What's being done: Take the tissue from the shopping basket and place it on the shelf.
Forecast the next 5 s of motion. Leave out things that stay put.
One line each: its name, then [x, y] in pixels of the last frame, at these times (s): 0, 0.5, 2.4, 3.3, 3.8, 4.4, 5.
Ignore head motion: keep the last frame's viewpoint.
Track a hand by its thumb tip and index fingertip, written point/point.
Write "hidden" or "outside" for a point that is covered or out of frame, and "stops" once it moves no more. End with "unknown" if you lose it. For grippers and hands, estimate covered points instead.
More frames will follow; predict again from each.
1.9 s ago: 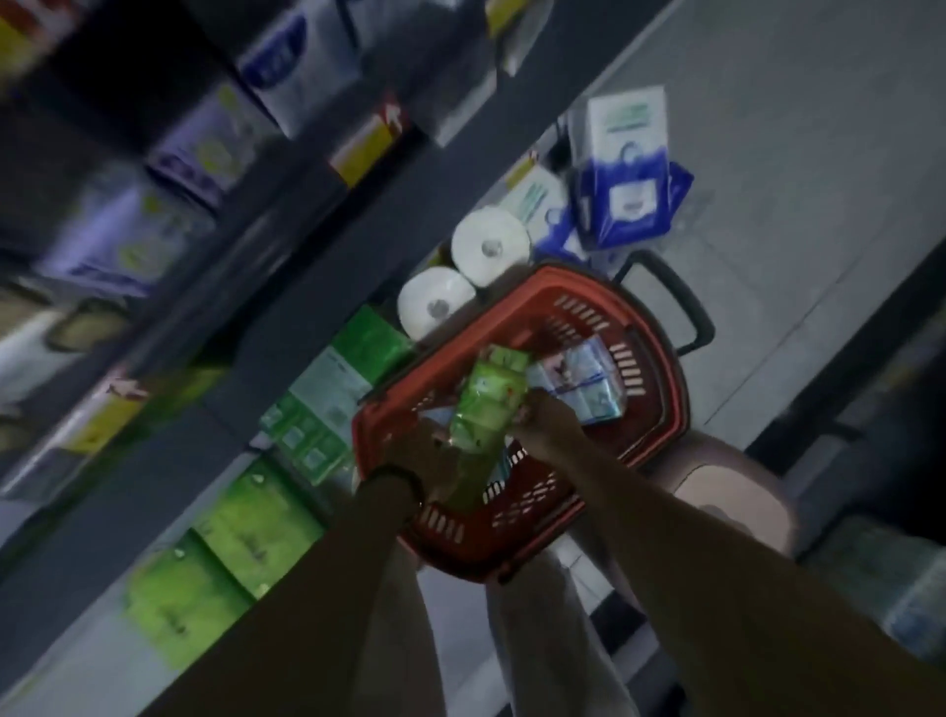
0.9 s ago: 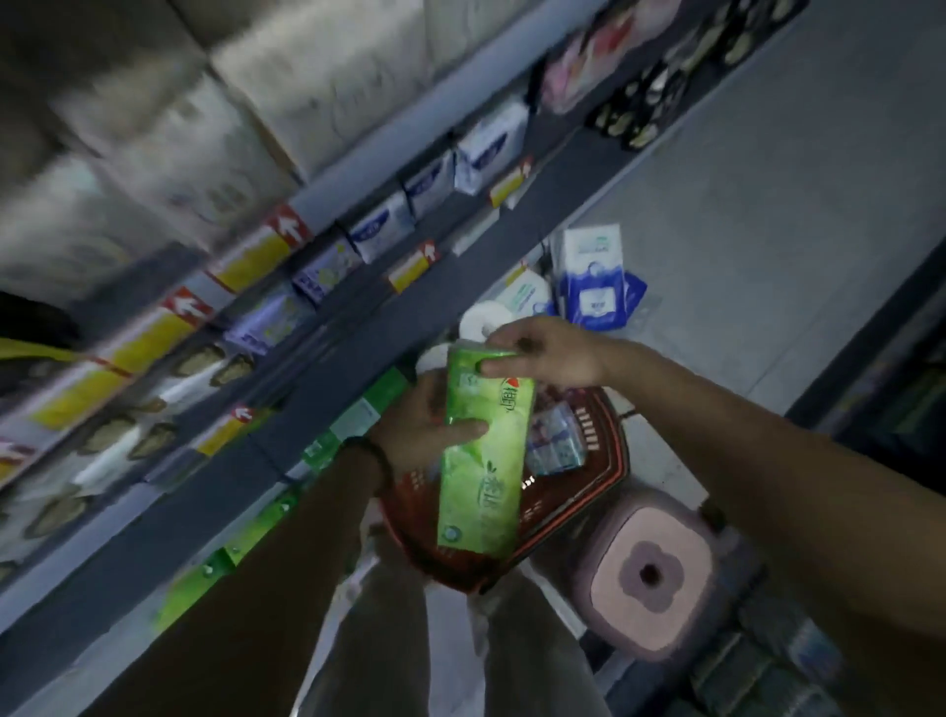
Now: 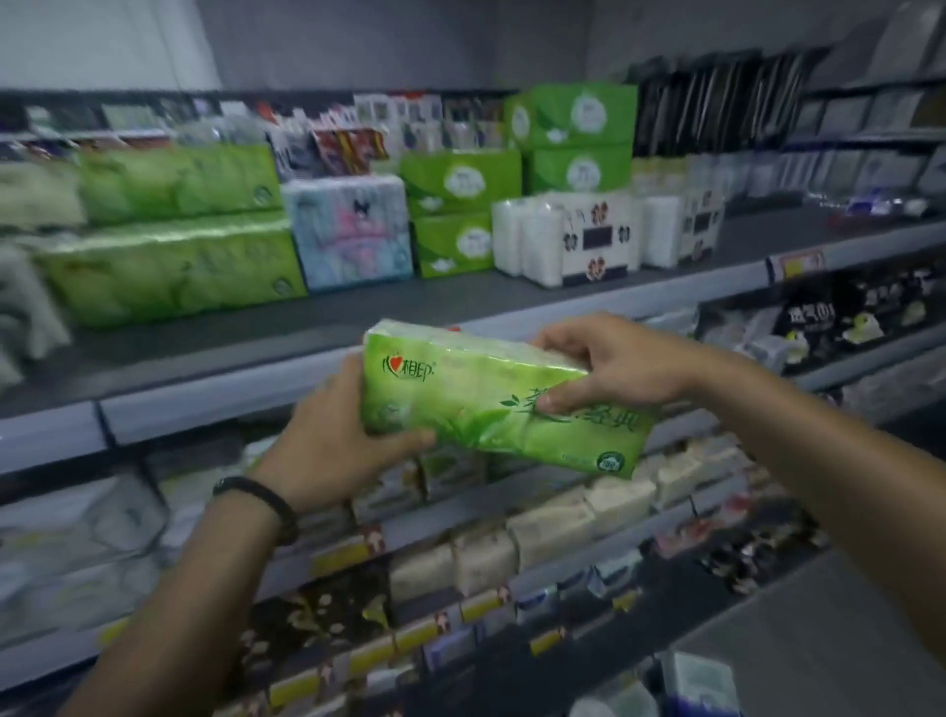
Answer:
long green tissue pack: [506, 402] [230, 274] hidden hidden hidden hidden [252, 267]
blue and pink cartoon tissue pack: outside outside outside outside outside [637, 611] [634, 489]
left hand: [443, 435]/[393, 363] [195, 300]/[194, 226] [577, 638]/[560, 662] outside outside [602, 564]/[625, 614] [627, 490]/[596, 453]
right hand: [538, 404]/[530, 376] [263, 272]/[253, 211] [628, 587]/[630, 585] outside outside [663, 636]/[659, 592] [667, 456]/[664, 413]

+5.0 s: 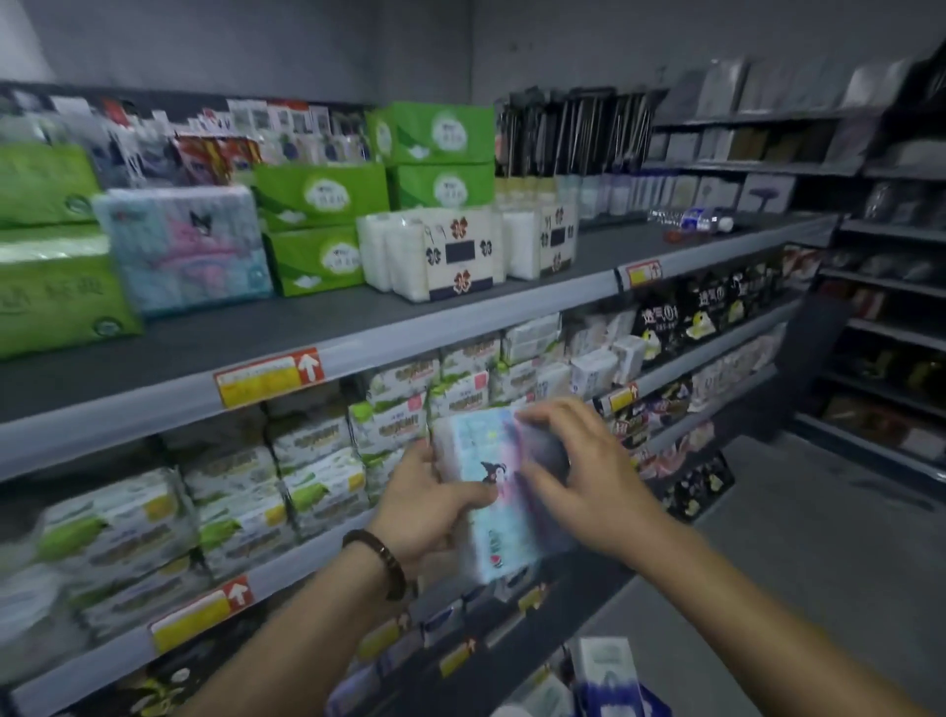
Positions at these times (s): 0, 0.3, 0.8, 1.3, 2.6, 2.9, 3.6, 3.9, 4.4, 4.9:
blue and pink cartoon tissue pack: [495, 495] [433, 402] [191, 207] [167, 237] hidden hidden hidden hidden hidden [194, 234]
blue and pink cartoon tissue pack: outside outside outside outside outside outside outside outside outside [462, 579]
left hand: [493, 497]/[466, 463] [433, 391]/[430, 339] [159, 199]/[140, 146] [152, 223]/[128, 182] [465, 702]/outside outside outside outside outside [427, 568]/[417, 541]
right hand: [524, 458]/[520, 417] [470, 365]/[439, 288] [290, 179]/[281, 116] [242, 228]/[250, 178] [507, 669]/[513, 679] outside outside outside outside [493, 529]/[488, 492]

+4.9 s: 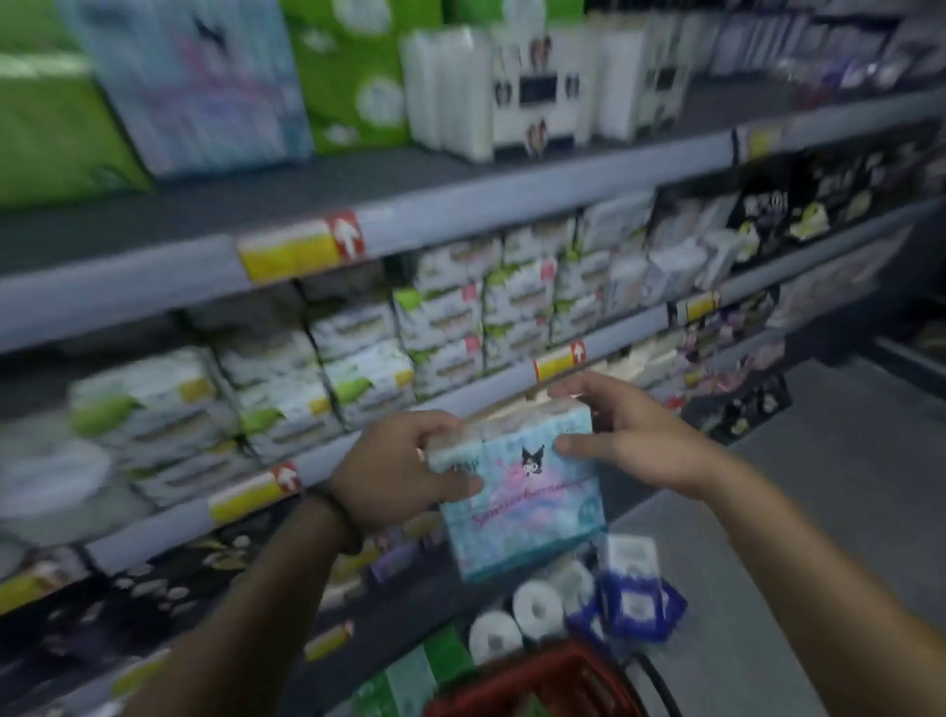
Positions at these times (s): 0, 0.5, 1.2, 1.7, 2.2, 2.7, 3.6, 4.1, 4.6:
blue and pink cartoon tissue pack: [519, 489] [288, 139] [188, 90] [185, 86] [174, 59] stops
long green tissue pack: outside outside outside outside outside outside outside [558, 693] [513, 612]
left hand: [483, 476]/[471, 446] [184, 64]/[165, 51] [112, 31]/outside [121, 37]/outside [485, 342]/[474, 331] [516, 664]/[505, 664] outside outside/[519, 703] [512, 641]/[491, 587]
right hand: [557, 440]/[551, 399] [373, 30]/outside [252, 31]/outside [249, 33]/outside [499, 300]/[503, 298] [584, 689]/[589, 674] outside/[534, 690] [548, 678]/[584, 649] [546, 557]/[558, 579]

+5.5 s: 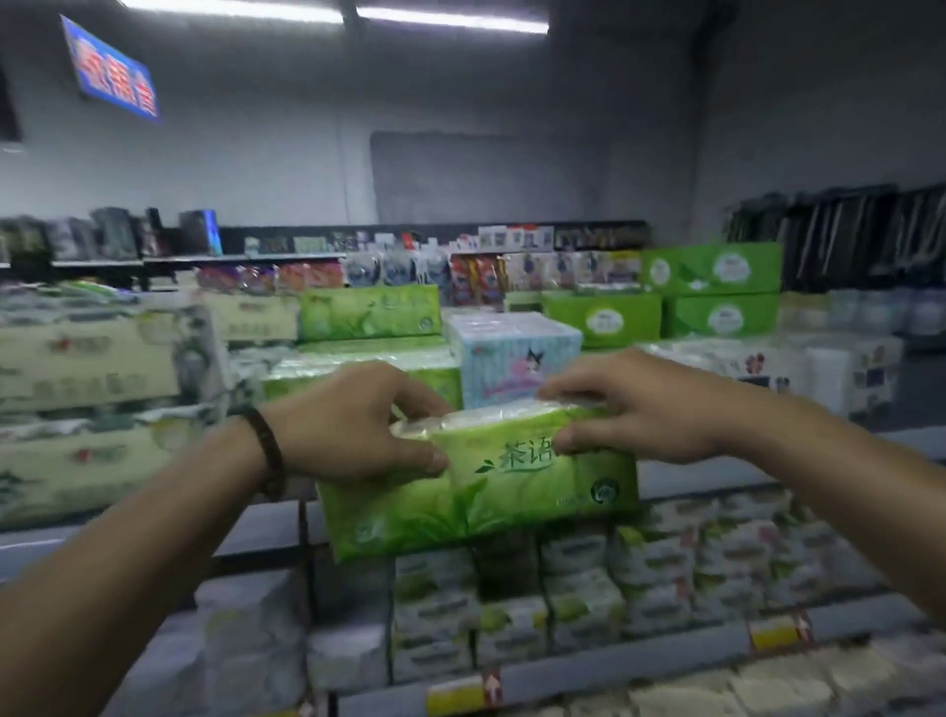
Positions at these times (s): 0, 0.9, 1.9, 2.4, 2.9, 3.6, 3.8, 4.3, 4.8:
long green tissue pack: [480, 480] [366, 406] hidden hidden hidden hidden hidden [336, 410] [336, 410]
blue and pink cartoon tissue pack: outside outside outside outside outside outside outside outside [717, 553]
left hand: [450, 462]/[459, 417] [335, 390]/[341, 365] outside unknown
right hand: [550, 438]/[531, 389] [426, 368]/[415, 368] outside unknown

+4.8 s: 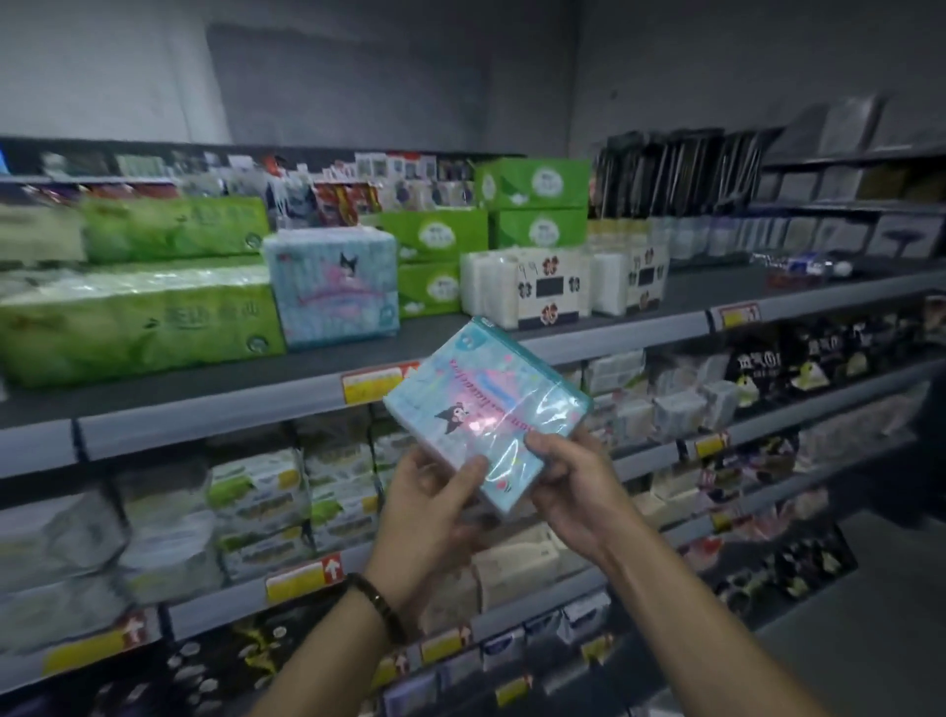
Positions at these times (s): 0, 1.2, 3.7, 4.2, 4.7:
blue and pink cartoon tissue pack: [486, 412] [326, 293] hidden hidden hidden
left hand: [478, 462]/[462, 444] [308, 254]/[307, 227] unknown
right hand: [515, 451]/[515, 415] [369, 264]/[371, 225] unknown

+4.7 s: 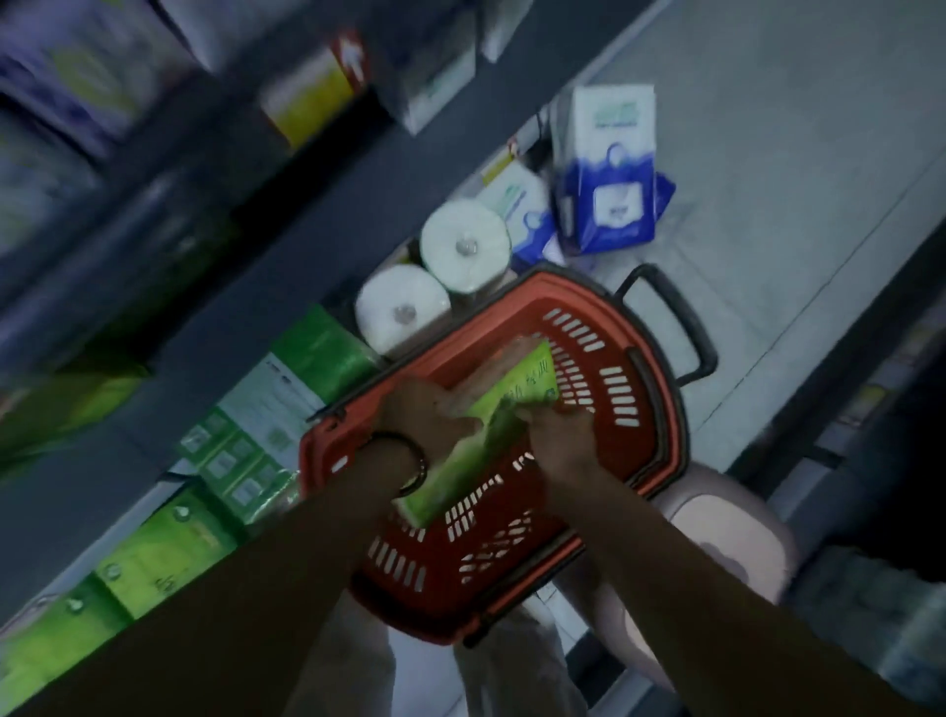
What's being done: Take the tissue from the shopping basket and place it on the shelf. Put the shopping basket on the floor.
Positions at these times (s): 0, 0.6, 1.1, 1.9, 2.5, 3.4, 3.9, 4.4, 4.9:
red shopping basket: [495, 451] [495, 451] [495, 451] [495, 451] [495, 451] [495, 451] [502, 437] [507, 471] [458, 622]

